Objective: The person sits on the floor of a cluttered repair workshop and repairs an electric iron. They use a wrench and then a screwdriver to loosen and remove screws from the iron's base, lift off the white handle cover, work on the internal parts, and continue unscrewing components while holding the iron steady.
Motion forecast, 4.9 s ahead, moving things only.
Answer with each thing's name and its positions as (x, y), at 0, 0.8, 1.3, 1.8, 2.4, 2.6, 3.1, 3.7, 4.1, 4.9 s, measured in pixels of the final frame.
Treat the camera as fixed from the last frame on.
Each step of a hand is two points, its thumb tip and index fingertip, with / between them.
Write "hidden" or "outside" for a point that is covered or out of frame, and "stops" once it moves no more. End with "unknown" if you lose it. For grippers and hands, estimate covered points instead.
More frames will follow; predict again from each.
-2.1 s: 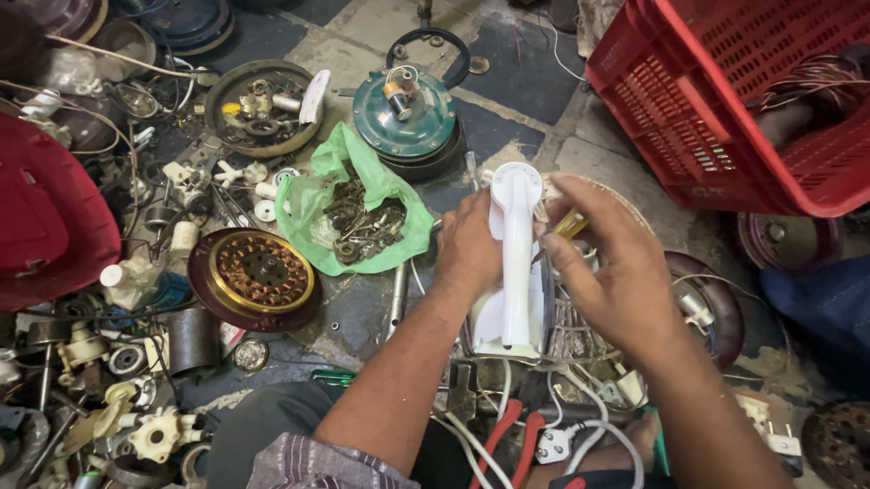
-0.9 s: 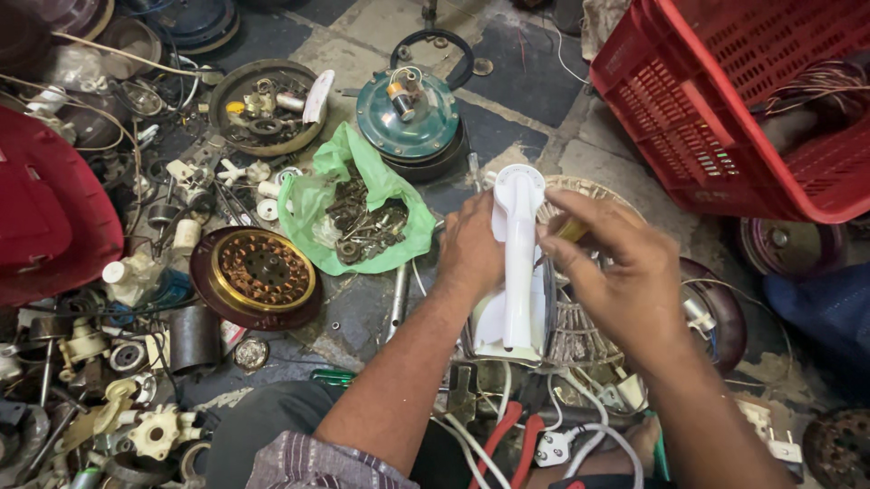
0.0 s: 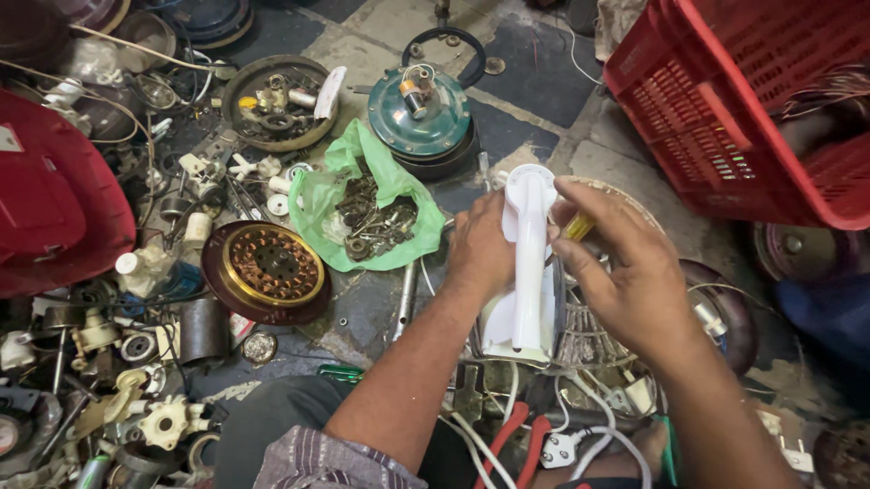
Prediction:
right hand: (554, 248)/(562, 186) (549, 245)/(559, 185) (554, 238)/(568, 182) (550, 248)/(556, 188) (555, 237)/(569, 185) (547, 243)/(558, 190) (556, 234)/(579, 178) (557, 241)/(567, 186) (553, 241)/(571, 180) (553, 244)/(559, 184)

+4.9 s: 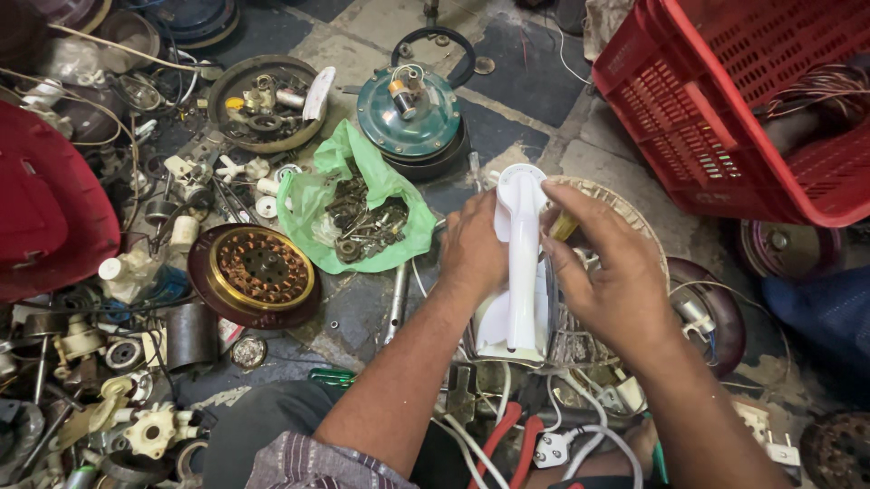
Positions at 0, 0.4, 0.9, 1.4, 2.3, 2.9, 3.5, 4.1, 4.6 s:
right hand: (543, 244)/(549, 185) (544, 241)/(554, 184) (552, 238)/(564, 175) (548, 242)/(554, 183) (539, 246)/(545, 189) (543, 246)/(548, 188) (545, 248)/(548, 188) (542, 243)/(549, 190) (548, 242)/(558, 183)

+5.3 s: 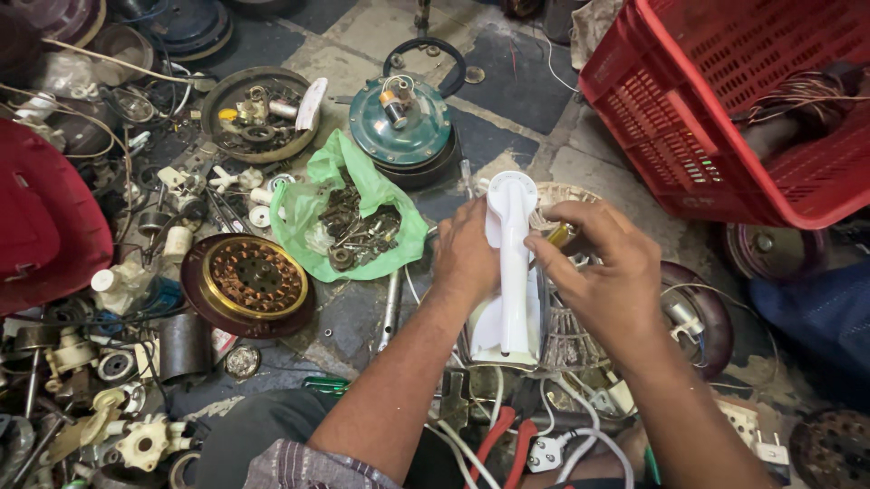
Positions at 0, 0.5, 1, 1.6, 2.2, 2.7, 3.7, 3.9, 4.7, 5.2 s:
right hand: (530, 240)/(548, 202) (528, 242)/(543, 196) (530, 248)/(541, 193) (537, 251)/(539, 201) (527, 252)/(526, 209) (527, 239)/(551, 216) (532, 238)/(565, 211) (537, 247)/(546, 194) (537, 231)/(564, 199) (527, 236)/(564, 196)

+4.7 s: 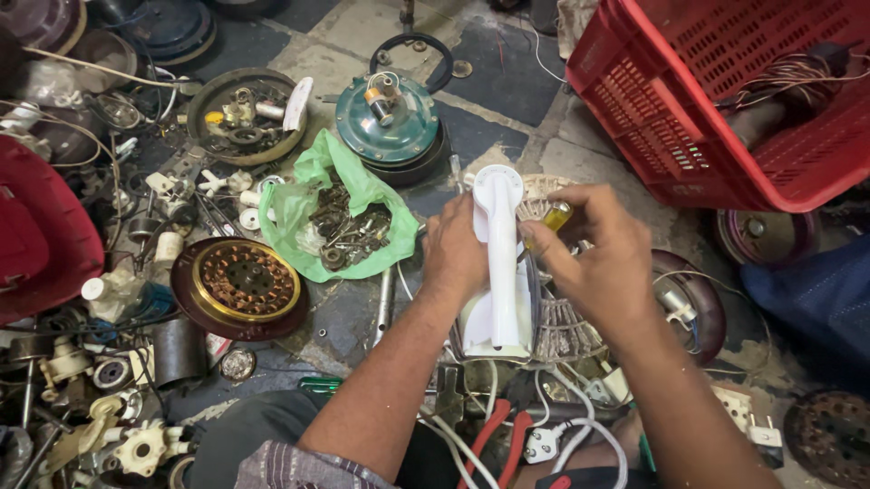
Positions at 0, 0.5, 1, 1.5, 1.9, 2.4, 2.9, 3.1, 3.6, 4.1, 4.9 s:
right hand: (526, 224)/(552, 191) (516, 229)/(552, 188) (522, 235)/(533, 181) (534, 244)/(528, 186) (525, 238)/(542, 200) (525, 252)/(525, 200) (529, 252)/(530, 190) (523, 242)/(539, 202) (530, 246)/(528, 203) (516, 242)/(537, 192) (527, 249)/(521, 196)

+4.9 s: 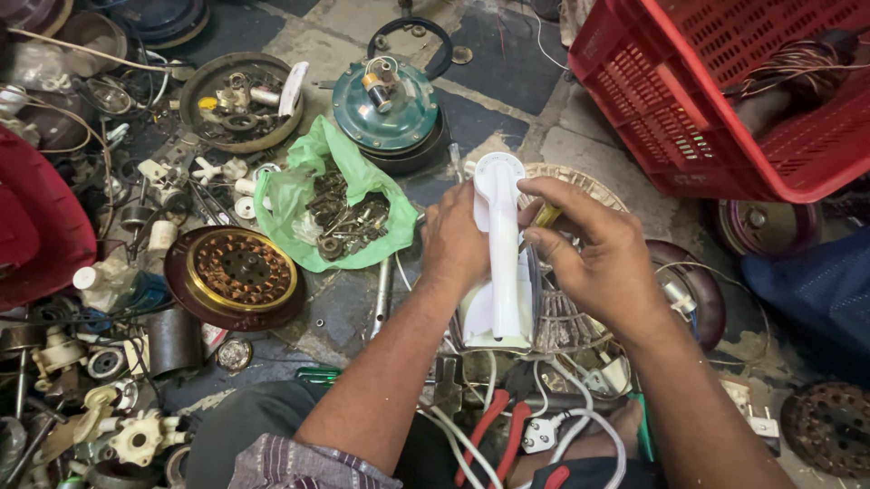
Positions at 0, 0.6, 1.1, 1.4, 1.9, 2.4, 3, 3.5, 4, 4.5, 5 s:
white electric iron: (499, 258) (498, 258) (502, 253) (518, 253) stops
yellow-handled screwdriver: (541, 220) (535, 221) (570, 218) (629, 241) (633, 250) (604, 255) (569, 257) (565, 257) (564, 259) (573, 255) (560, 254)
left hand: (511, 226)/(470, 177) (515, 234)/(470, 178) (494, 260)/(456, 205) (508, 299)/(466, 265) (520, 312)/(487, 288) (527, 292)/(505, 266) (533, 284)/(521, 269) (532, 284)/(520, 270) (532, 285)/(520, 271) (533, 286)/(523, 272) (535, 285)/(513, 264)
right hand: (527, 239)/(522, 185) (516, 234)/(528, 190) (559, 219)/(580, 173) (593, 242)/(626, 194) (602, 249)/(621, 228) (588, 263)/(627, 208) (561, 264)/(591, 206) (563, 265)/(579, 202) (558, 268)/(575, 207) (551, 258)/(572, 200) (556, 259)/(571, 205)

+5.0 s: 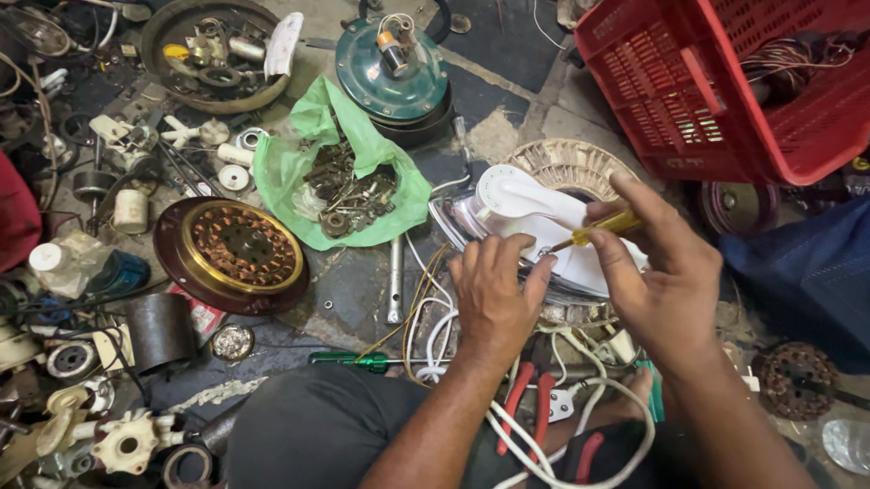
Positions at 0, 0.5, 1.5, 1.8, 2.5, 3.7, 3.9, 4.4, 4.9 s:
left hand: (551, 263)/(531, 242) (552, 263)/(531, 241) (552, 262)/(531, 243) (553, 263)/(532, 244) (552, 262)/(531, 243) (549, 265)/(541, 250) (546, 265)/(542, 251) (547, 264)/(541, 250) (564, 284)/(531, 241)
right hand: (591, 236)/(614, 182) (601, 235)/(617, 178) (591, 231)/(610, 181) (588, 232)/(609, 184) (591, 236)/(612, 181) (584, 236)/(609, 188) (591, 242)/(612, 188) (573, 235)/(593, 182) (585, 235)/(597, 187)

